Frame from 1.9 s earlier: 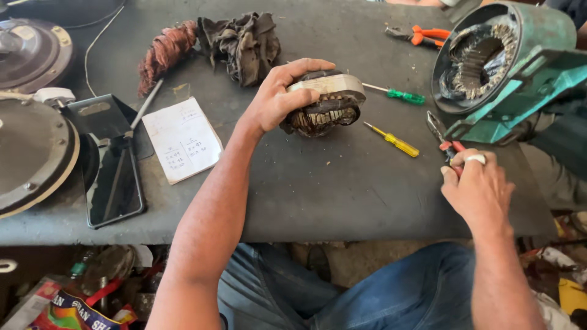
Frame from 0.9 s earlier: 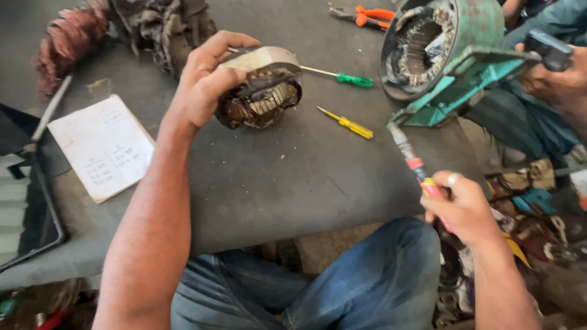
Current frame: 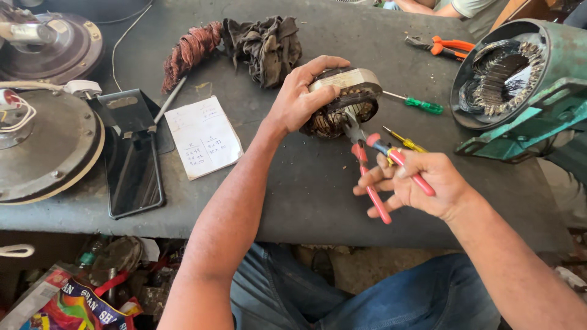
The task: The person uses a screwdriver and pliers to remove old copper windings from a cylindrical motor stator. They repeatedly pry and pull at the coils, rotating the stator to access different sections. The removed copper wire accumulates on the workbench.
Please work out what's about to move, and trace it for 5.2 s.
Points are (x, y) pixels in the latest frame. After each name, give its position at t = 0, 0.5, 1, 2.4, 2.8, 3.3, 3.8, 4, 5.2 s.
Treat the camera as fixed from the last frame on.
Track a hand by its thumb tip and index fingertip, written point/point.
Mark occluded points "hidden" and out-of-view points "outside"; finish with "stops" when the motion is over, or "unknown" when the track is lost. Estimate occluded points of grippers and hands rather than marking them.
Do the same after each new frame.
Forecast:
motor stator ring with burnt copper windings: (342, 101) (340, 102) (332, 100) (320, 99) (319, 99) (322, 106) (331, 108) (343, 111) (350, 126)
red-handled combination pliers: (370, 151) (361, 148) (352, 139) (376, 170) (407, 169) (414, 174) stops
left hand: (332, 93)/(345, 66) (335, 93)/(346, 67) (315, 87)/(333, 64) (310, 95)/(315, 99) (317, 95)/(320, 97) (320, 119)/(319, 96) (329, 117)/(307, 88) (342, 123)/(320, 94) (354, 170)/(339, 130)
right hand: (404, 165)/(383, 164) (369, 174)/(363, 156) (373, 169)/(369, 156) (393, 213)/(385, 190) (400, 182)/(406, 159) (319, 155)/(330, 113) (324, 157)/(334, 117) (333, 159)/(337, 118) (335, 179)/(332, 147)

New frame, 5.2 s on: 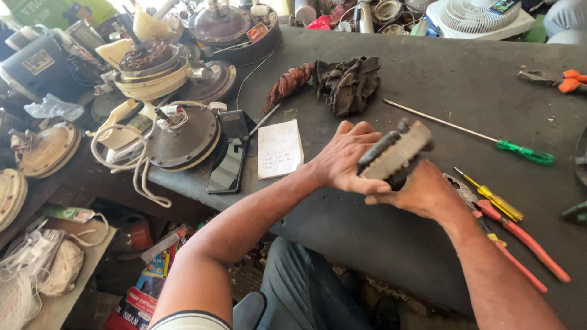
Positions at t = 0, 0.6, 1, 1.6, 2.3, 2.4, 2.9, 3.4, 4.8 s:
motor stator ring with burnt copper windings: (396, 154) (388, 144) (381, 149) (379, 142) (371, 181) (369, 176) (369, 179) (371, 177) (377, 175)
small yellow screwdriver: (491, 196) (491, 196) (491, 196) (479, 196) (466, 196) (481, 208) (518, 198) (402, 238) (397, 213)
left hand: (383, 195)/(383, 156) (380, 176)/(373, 158) (371, 183)/(365, 161) (375, 154)/(376, 119) (358, 183)/(385, 165) (364, 181)/(390, 161) (366, 176)/(391, 159) (372, 155)/(392, 146) (383, 143)/(399, 143)
right hand: (375, 203)/(383, 174) (367, 189)/(381, 165) (361, 197)/(370, 168) (417, 171)/(434, 150) (461, 204)/(470, 193) (475, 212)/(485, 199) (499, 208)/(501, 183) (399, 248)/(401, 229) (381, 205)/(386, 203)

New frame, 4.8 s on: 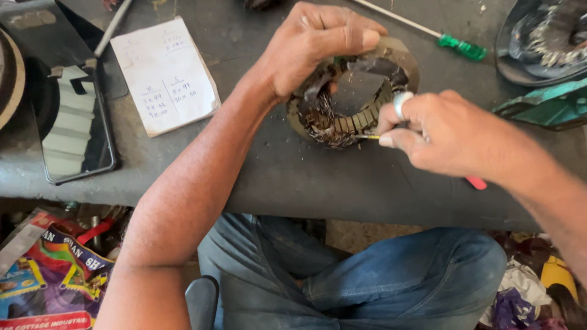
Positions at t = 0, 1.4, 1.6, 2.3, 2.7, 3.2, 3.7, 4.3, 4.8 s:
motor stator ring with burnt copper windings: (352, 92) (334, 68) (342, 77) (347, 86) (351, 89) (351, 87) (351, 95) (342, 83) (352, 88)
small yellow screwdriver: (374, 137) hidden hidden (405, 170) (377, 143) (373, 137) (362, 138) (382, 154) (368, 139)
left hand: (368, 38)/(381, 34) outside/(333, 3) (344, 13)/(351, 6) (365, 42)/(366, 24) (375, 49)/(374, 27) (370, 40)/(371, 28) (385, 54)/(382, 37) (353, 23)/(360, 20) (361, 35)/(369, 29)
right hand: (368, 138)/(368, 130) (372, 140)/(369, 117) (373, 152)/(367, 129) (393, 168)/(395, 145) (391, 158)/(385, 144) (383, 149)/(390, 140) (374, 141)/(379, 138) (376, 141)/(366, 136) (377, 145)/(370, 136)

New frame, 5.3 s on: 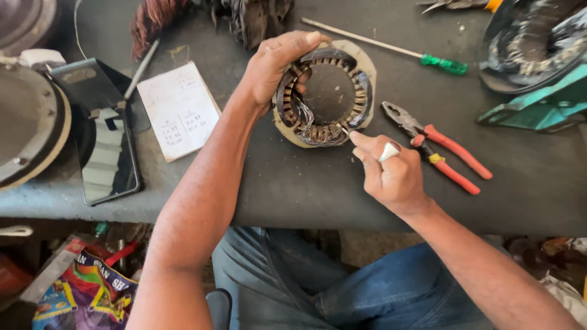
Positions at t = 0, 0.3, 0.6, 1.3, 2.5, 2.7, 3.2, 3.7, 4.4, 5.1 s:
motor stator ring with burnt copper windings: (325, 93) (324, 96) (337, 102) (354, 99) (351, 107) (346, 102) (347, 106) (347, 106) (346, 105) (350, 109)
red-handled combination pliers: (427, 140) (427, 140) (427, 140) (427, 140) (435, 161) (409, 210) (371, 179) (369, 174) (357, 166) (344, 165)
small yellow screwdriver: (349, 135) (339, 134) (345, 134) (357, 136) (443, 68) stops
left hand: (313, 38)/(326, 47) (318, 44)/(330, 48) (347, 68)/(345, 52) (355, 86)/(357, 59) (347, 106)/(366, 61) (341, 102)/(360, 58) (347, 106)/(366, 62) (345, 103)/(366, 64) (344, 100)/(364, 63) (342, 109)/(362, 67)
right hand: (364, 149)/(357, 136) (350, 148)/(347, 138) (354, 146)/(355, 151) (351, 150)/(353, 139) (437, 175)/(447, 171) (413, 236)/(397, 208) (389, 207)/(366, 184) (387, 201)/(364, 177) (367, 199)/(366, 176) (354, 203)/(351, 182)

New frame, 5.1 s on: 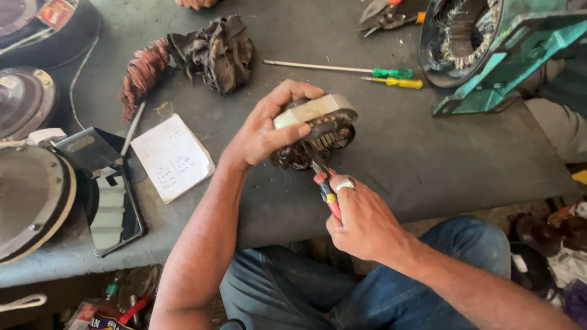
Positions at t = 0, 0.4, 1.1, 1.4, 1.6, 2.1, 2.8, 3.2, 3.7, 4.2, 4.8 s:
red-handled combination pliers: (324, 180) (347, 187) (333, 187) (332, 189) (331, 182) (349, 186) (334, 199) (404, 149) (399, 142) stops
left hand: (306, 131)/(316, 94) (298, 135)/(308, 101) (297, 132)/(312, 111) (300, 133)/(307, 115) (300, 132)/(305, 111) (302, 141)/(319, 109) (299, 137)/(307, 120) (297, 138)/(308, 127) (293, 138)/(311, 105) (311, 131)/(317, 106) (297, 147)/(301, 114)
right hand: (341, 213)/(335, 194) (373, 205)/(342, 193) (343, 221)/(345, 206) (342, 225)/(344, 210) (337, 226)/(340, 216) (386, 201)/(361, 197) (351, 244)/(344, 218) (417, 170)/(416, 162) (315, 149)/(316, 142) (326, 149)/(325, 147) (395, 90)/(387, 90)

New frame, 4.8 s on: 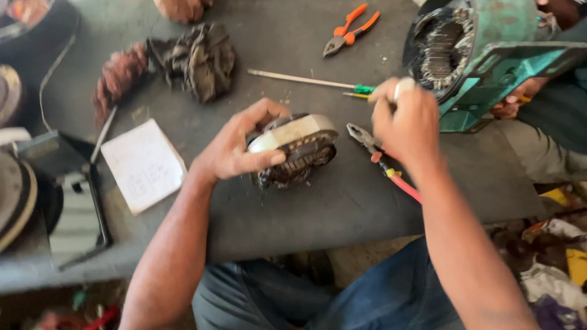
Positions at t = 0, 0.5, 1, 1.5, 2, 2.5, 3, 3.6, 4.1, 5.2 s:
motor stator ring with burnt copper windings: (293, 149) (283, 130) (288, 144) (283, 146) (287, 146) (287, 143) (287, 142) (280, 138) (269, 122) (268, 129)
small yellow screwdriver: (360, 95) (372, 104) (320, 189) (301, 190) (291, 188) hidden hidden (285, 176) (306, 167) (280, 153)
left hand: (277, 158)/(284, 122) (270, 106)/(273, 96) (283, 152)/(287, 110) (284, 145)/(286, 107) (288, 143)/(288, 107) (287, 136)/(288, 107) (285, 132)/(286, 107) (265, 104)/(273, 103) (234, 87)/(251, 97) (239, 96)/(248, 93)
right hand: (382, 100)/(374, 100) (383, 112)/(385, 102) (347, 198)/(344, 182) (333, 195)/(325, 181) (331, 190)/(322, 178) (327, 179)/(330, 177) (315, 181)/(328, 182) (320, 196)/(313, 173) (316, 165)/(312, 151) (309, 170)/(299, 153)

